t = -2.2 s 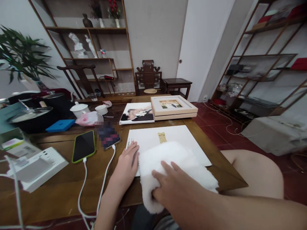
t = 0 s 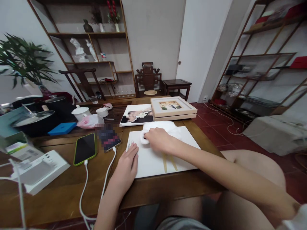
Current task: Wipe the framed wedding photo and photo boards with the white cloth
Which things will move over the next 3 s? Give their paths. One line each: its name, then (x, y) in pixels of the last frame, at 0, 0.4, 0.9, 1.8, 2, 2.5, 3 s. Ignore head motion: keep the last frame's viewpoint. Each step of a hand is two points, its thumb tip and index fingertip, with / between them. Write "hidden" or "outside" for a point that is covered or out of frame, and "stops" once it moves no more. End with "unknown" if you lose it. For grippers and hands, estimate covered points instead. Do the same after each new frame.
fluffy white cloth: (161, 132) (175, 163) (170, 127) (182, 130) (182, 128) (200, 152) (184, 131)
right hand: (153, 140)/(149, 141) (167, 187)/(163, 185) (167, 133)/(161, 134) (187, 138)/(181, 141) (184, 137)/(177, 139) (209, 168)/(199, 173) (191, 138)/(184, 141)

